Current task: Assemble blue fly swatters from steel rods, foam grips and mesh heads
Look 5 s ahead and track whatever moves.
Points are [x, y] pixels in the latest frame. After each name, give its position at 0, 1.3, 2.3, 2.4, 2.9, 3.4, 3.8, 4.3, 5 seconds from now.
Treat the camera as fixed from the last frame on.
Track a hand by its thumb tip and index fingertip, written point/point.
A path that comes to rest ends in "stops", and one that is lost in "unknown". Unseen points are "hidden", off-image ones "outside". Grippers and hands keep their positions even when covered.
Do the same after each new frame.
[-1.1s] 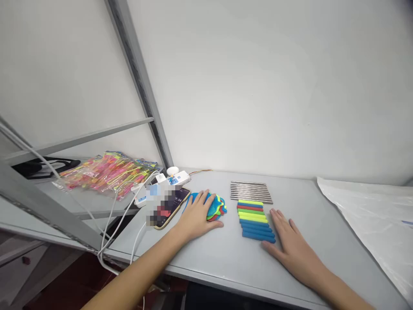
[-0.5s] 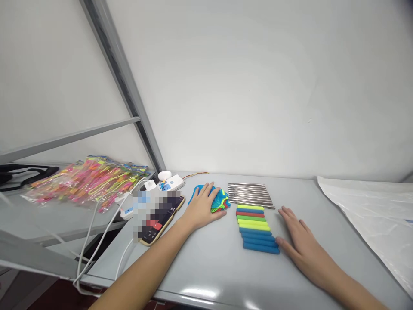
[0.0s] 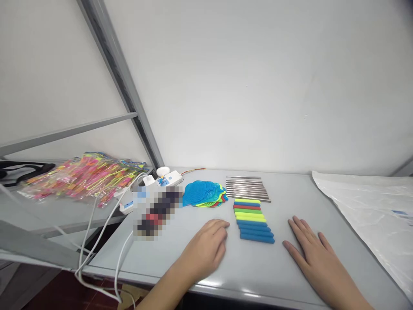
telescopic steel rod: [244, 177] [243, 168] [249, 161] [250, 165] [248, 181] [244, 185] [236, 188] [255, 176] [271, 185]
left hand: [222, 241]/[230, 242] [233, 175]/[232, 181] [235, 177]/[232, 165] [234, 184]/[229, 171] [229, 191]/[229, 188] [220, 187]/[222, 187] [216, 187]/[219, 185] [226, 191]/[226, 183] [253, 241]/[244, 242]
right hand: [286, 244]/[289, 219] [255, 174]/[257, 170] [266, 162]/[269, 168] [270, 166]/[273, 171] [274, 179]/[276, 182] [269, 187]/[269, 192] [259, 196]/[262, 202] [267, 192]/[267, 201] [267, 193]/[276, 202]

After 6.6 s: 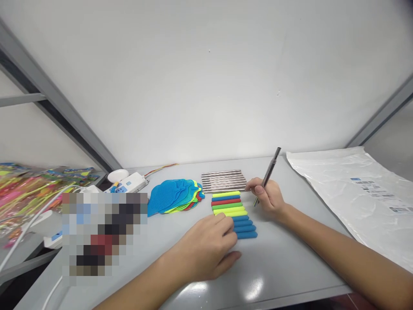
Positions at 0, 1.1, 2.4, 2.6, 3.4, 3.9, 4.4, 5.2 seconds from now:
telescopic steel rod: [268, 176] [262, 170] [205, 165] [203, 191] [200, 203] [192, 211] [189, 215] [183, 222]
blue foam grip: [240, 236] [210, 208] [198, 214] [201, 216] [198, 224] [197, 229] [195, 231] [188, 236]
left hand: [237, 256]/[227, 250] [204, 203]/[208, 201] [204, 200]/[204, 211] [210, 203]/[202, 218] [214, 219]/[209, 222] [193, 245]/[188, 242] [194, 236]/[193, 236] [197, 235]/[205, 227]
right hand: [256, 188]/[245, 192] [242, 178]/[239, 193] [185, 184]/[182, 179] [198, 163]/[192, 176] [177, 185]/[183, 208] [164, 192]/[171, 213] [162, 202]/[172, 218] [161, 210]/[172, 227]

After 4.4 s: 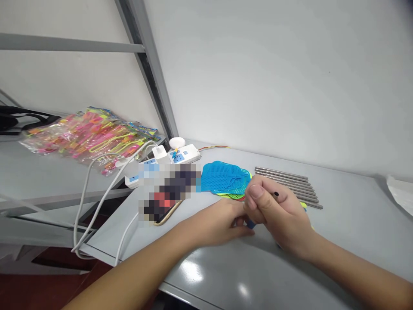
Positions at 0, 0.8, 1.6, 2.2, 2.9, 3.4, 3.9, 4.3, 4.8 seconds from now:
telescopic steel rod: [263, 209] [258, 215] [228, 222] [277, 202] [307, 222] [305, 213] [315, 222] [316, 225] [323, 225]
blue foam grip: [250, 224] [246, 228] [222, 265] [262, 243] [288, 244] [293, 234] [297, 249] [292, 248] [302, 245]
blue mesh swatter head: [224, 178] [224, 178] [220, 179] [275, 145] [360, 179] [346, 185] [358, 181] [362, 186] [368, 186]
left hand: [253, 230]/[253, 230] [267, 235]/[274, 228] [230, 211]/[236, 236] [292, 181]/[306, 209] [319, 217]/[326, 240] [313, 211]/[324, 237] [324, 221]/[333, 249] [314, 224]/[337, 259] [321, 224]/[336, 258]
right hand: [251, 186]/[254, 208] [248, 195]/[252, 218] [212, 172]/[222, 167] [285, 135]/[283, 154] [369, 190]/[347, 214] [361, 193]/[352, 227] [366, 191]/[363, 222] [366, 197]/[364, 225] [365, 199]/[362, 219]

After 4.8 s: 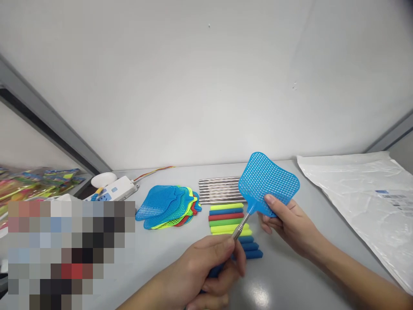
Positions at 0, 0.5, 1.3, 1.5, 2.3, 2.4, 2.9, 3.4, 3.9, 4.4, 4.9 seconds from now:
telescopic steel rod: [234, 238] [228, 243] [228, 244] [226, 253] [243, 237] [243, 239] [264, 236] [263, 225] [259, 222] [255, 226] [255, 223]
blue foam grip: [213, 272] [199, 286] [191, 301] outside outside outside outside outside [196, 284] [196, 295] outside
blue mesh swatter head: [267, 183] [265, 191] [262, 195] [258, 200] [287, 167] [288, 169] [310, 164] [343, 141] [358, 140] [342, 134] [339, 129]
left hand: [232, 238]/[242, 272] [231, 230]/[240, 260] [233, 232]/[245, 259] [233, 232]/[245, 258] [237, 239]/[242, 267] [239, 241]/[244, 270] [249, 256]/[246, 285] [239, 246]/[237, 274] [230, 241]/[228, 271] [236, 236]/[249, 266] [238, 232]/[235, 264]
right hand: [264, 197]/[267, 215] [260, 203]/[264, 219] [254, 209]/[258, 228] [253, 214]/[254, 231] [287, 170]/[306, 190] [291, 174]/[297, 197] [274, 209]/[263, 228] [307, 164]/[295, 179] [307, 166]/[291, 180] [268, 196]/[260, 217] [277, 185]/[263, 203]

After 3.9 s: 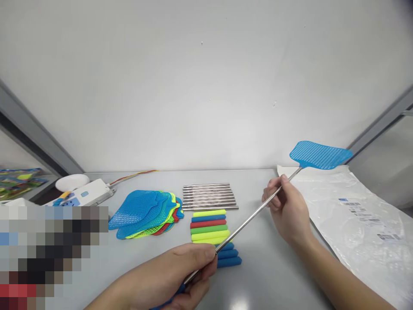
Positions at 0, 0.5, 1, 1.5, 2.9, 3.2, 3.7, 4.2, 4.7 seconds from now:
telescopic steel rod: [239, 229] [235, 234] [234, 230] [238, 228] outside outside outside outside [361, 291]
blue foam grip: [169, 300] outside outside outside hidden hidden outside outside outside
blue mesh swatter head: [319, 156] [308, 150] [305, 146] [320, 137] hidden hidden hidden hidden hidden
left hand: [209, 250]/[205, 282] [216, 245]/[226, 275] [217, 240]/[212, 274] [217, 243]/[210, 275] unknown
right hand: [282, 176]/[269, 189] [248, 204]/[240, 224] [256, 194]/[243, 211] [270, 181]/[258, 198] outside/[378, 275] outside/[401, 266] outside/[401, 244] [379, 269]/[339, 270] [342, 245]/[321, 269]

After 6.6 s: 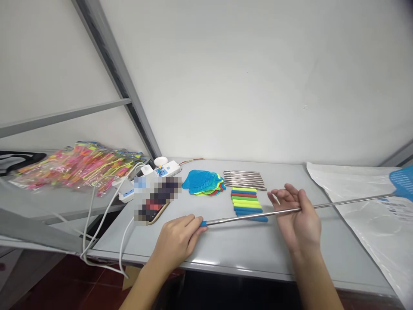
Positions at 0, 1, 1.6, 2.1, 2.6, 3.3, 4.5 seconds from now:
telescopic steel rod: [294, 210] [259, 215] [232, 220] [218, 219] [216, 216] [237, 198] [258, 191]
blue foam grip: [202, 225] [199, 228] [200, 228] [198, 226] [205, 215] [215, 201] [243, 205]
blue mesh swatter head: [404, 183] [354, 197] [296, 202] [274, 200] [263, 200] [279, 190] [300, 150]
left hand: [204, 228]/[203, 228] [201, 231]/[198, 231] [201, 231]/[200, 231] [200, 228]/[200, 229] [210, 221]/[209, 222] [216, 198]/[217, 199] [245, 207]/[251, 203]
right hand: [301, 190]/[289, 187] [317, 188]/[316, 189] [274, 202]/[252, 192] [282, 201]/[276, 206] [267, 203]/[270, 220] [284, 197]/[287, 205] [249, 183]/[242, 183]

